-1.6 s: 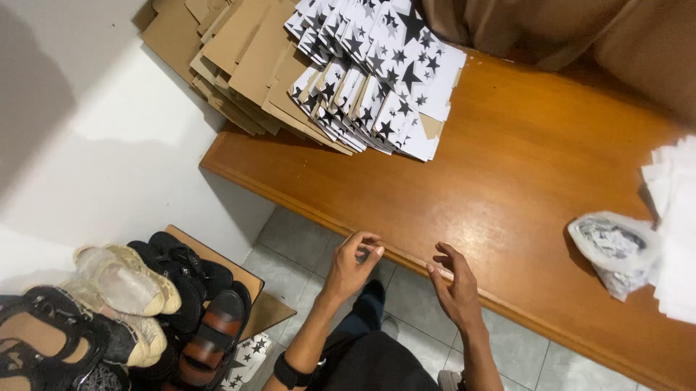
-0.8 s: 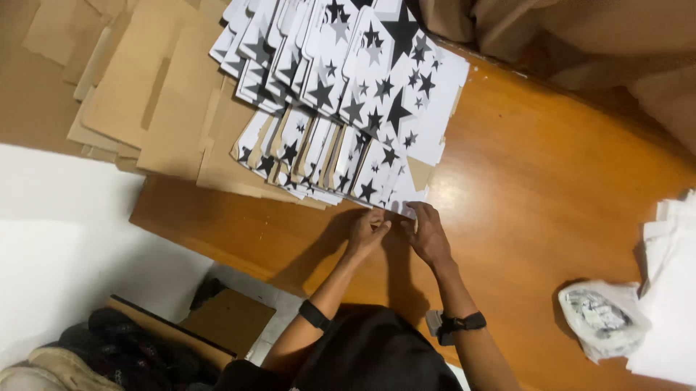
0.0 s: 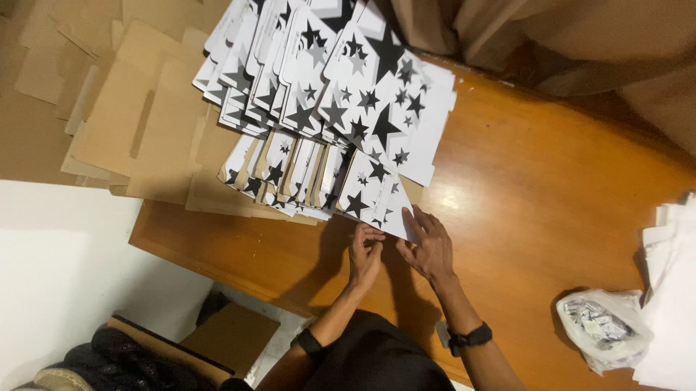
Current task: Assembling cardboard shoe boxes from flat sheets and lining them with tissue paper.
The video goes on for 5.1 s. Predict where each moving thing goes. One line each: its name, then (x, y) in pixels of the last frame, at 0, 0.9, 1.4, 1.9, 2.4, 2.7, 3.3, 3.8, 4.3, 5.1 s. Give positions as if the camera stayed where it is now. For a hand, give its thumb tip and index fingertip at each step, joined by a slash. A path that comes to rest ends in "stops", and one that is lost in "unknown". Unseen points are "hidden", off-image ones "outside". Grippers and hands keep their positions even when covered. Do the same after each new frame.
star-patterned cardboard shoe box: (375, 125) (485, 243) (552, 301) (497, 308) (524, 286) (523, 281) (501, 267) (511, 266) (510, 262) (496, 260)
left hand: (381, 242)/(377, 228) (478, 312)/(465, 316) (544, 346)/(532, 330) (520, 334)/(472, 287) (478, 357)/(474, 312) (476, 313)/(478, 280) (474, 291)/(477, 250) (507, 311)/(513, 260) (485, 318)/(511, 266) (498, 299)/(471, 262)
right hand: (401, 239)/(407, 208) outside/(591, 362) (533, 388)/(561, 349) (553, 362)/(560, 334) (588, 307)/(588, 284) (591, 305)/(606, 282) (521, 300)/(559, 271) (478, 337)/(540, 276) (479, 335)/(538, 275) (503, 315)/(555, 267)

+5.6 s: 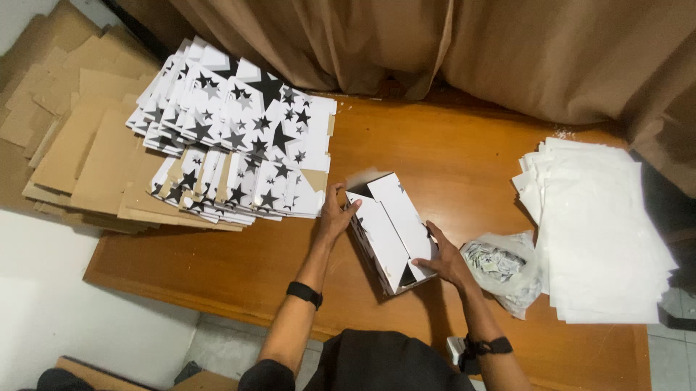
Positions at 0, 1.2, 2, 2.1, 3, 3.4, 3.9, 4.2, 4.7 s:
star-patterned cardboard shoe box: (391, 232) (395, 244) (395, 245) (395, 244) (397, 246) (399, 245) (398, 250) stops
left hand: (358, 199)/(338, 183) (354, 253)/(337, 231) (356, 255)/(342, 227) (356, 256)/(342, 227) (374, 263)/(361, 234) (372, 268)/(370, 240) (377, 277)/(372, 252) (377, 274)/(369, 248) (374, 268)/(338, 246)
right hand: (413, 263)/(430, 223) (411, 260)/(437, 231) (429, 281)/(426, 241) (429, 278)/(425, 242) (427, 284)/(425, 247) (423, 280)/(431, 249) (422, 284)/(429, 254) (429, 275)/(430, 255) (422, 275)/(449, 244)

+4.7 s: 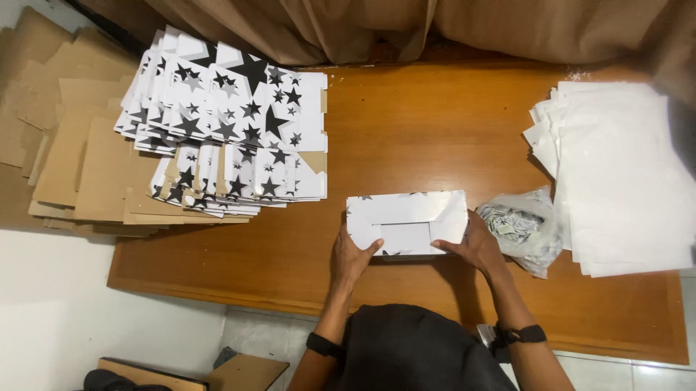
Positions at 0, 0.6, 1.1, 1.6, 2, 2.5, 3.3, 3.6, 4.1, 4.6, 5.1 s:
star-patterned cardboard shoe box: (407, 224) (410, 179) (407, 190) (402, 221) (399, 221) (400, 208) (400, 209) (402, 222) (403, 226) (403, 214) (402, 213)
left hand: (383, 241)/(345, 222) (369, 224)/(336, 205) (358, 232)/(337, 216) (358, 261)/(336, 231) (325, 210)/(334, 206) (358, 242)/(363, 239) (350, 203)/(335, 187) (358, 241)/(342, 229) (346, 230)/(340, 211) (360, 222)/(348, 204) (359, 250)/(345, 227)
right hand: (434, 244)/(459, 209) (443, 226)/(488, 189) (452, 231)/(472, 224) (463, 246)/(463, 237) (437, 268)/(429, 252) (421, 256)/(442, 207) (437, 245)/(473, 210) (450, 230)/(479, 205) (463, 228)/(464, 208) (454, 232)/(457, 197) (453, 238)/(457, 213)

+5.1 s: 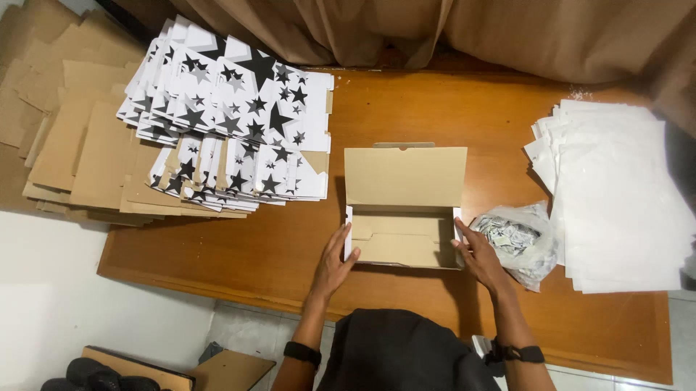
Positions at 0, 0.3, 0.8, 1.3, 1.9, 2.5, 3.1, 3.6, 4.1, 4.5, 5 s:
white tissue paper sheet: (620, 199) (620, 199) (620, 199) (620, 199) (620, 199) (620, 199) (606, 215) (591, 209) (627, 236) (629, 254) (530, 271)
left hand: (359, 250)/(346, 227) (362, 254)/(350, 229) (362, 251)/(349, 227) (346, 281)/(345, 271) (388, 301)/(392, 284) (496, 297)/(493, 276) (559, 271)/(543, 250) (553, 277)/(544, 249) (587, 301)/(601, 255) (592, 296)/(613, 282) (491, 298)/(508, 299)
right hand: (453, 243)/(459, 218) (435, 269)/(457, 221) (440, 254)/(460, 220) (437, 293)/(464, 259) (450, 334)/(490, 310) (541, 325)/(584, 311) (584, 275)/(610, 261) (571, 286)/(579, 259) (606, 288)/(608, 269) (608, 295)/(618, 286) (534, 317)/(548, 305)

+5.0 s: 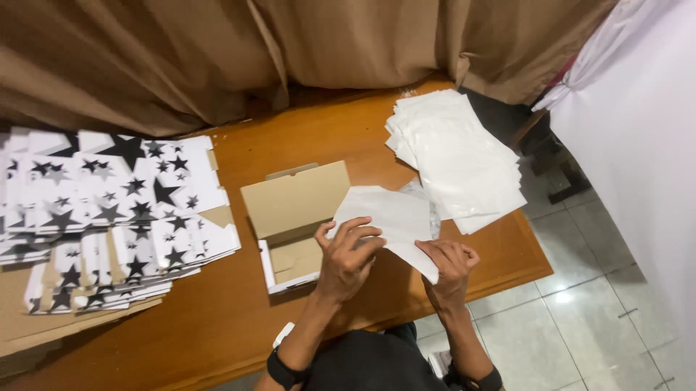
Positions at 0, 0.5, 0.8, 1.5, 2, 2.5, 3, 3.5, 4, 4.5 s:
white tissue paper sheet: (389, 219) (294, 239) (272, 269) (297, 263) (312, 248) (312, 248) (303, 242) (308, 242) (314, 251) (317, 259)
left hand: (373, 253)/(382, 246) (253, 247)/(249, 240) (212, 262)/(209, 255) (222, 252)/(223, 250) (252, 267)/(251, 269) (256, 266)/(252, 264) (256, 255)/(241, 245) (299, 262)/(291, 234) (310, 272)/(299, 243) (294, 277)/(300, 244)
right hand: (414, 256)/(418, 243) (333, 301)/(353, 239) (339, 255)/(339, 248) (350, 257)/(368, 222) (364, 220)/(370, 215) (366, 225)/(374, 214) (351, 225)/(358, 204) (321, 252)/(314, 230) (329, 261)/(318, 230) (342, 255)/(328, 238)

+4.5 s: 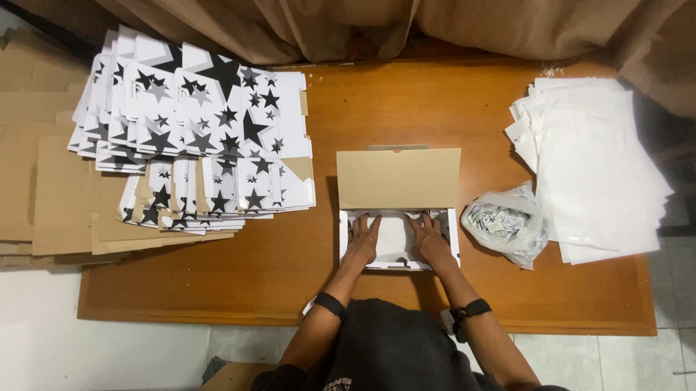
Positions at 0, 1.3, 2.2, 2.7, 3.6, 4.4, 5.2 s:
star-patterned cardboard shoe box: (398, 209) (398, 209) (398, 209) (398, 209) (398, 209) (400, 211) (401, 234)
small silica gel packet: hidden hidden hidden hidden (455, 224) (377, 237) hidden
left hand: (364, 248)/(377, 215) (388, 242)/(384, 230) (485, 232)/(484, 218) (501, 230)/(494, 221) (460, 234)/(456, 222) (341, 206)/(335, 198) (337, 216)/(335, 209)
right hand: (420, 239)/(408, 216) (438, 260)/(443, 245) (511, 230)/(509, 222) (519, 228)/(515, 220) (482, 234)/(481, 231) (448, 211)/(461, 197) (495, 218)/(471, 207)

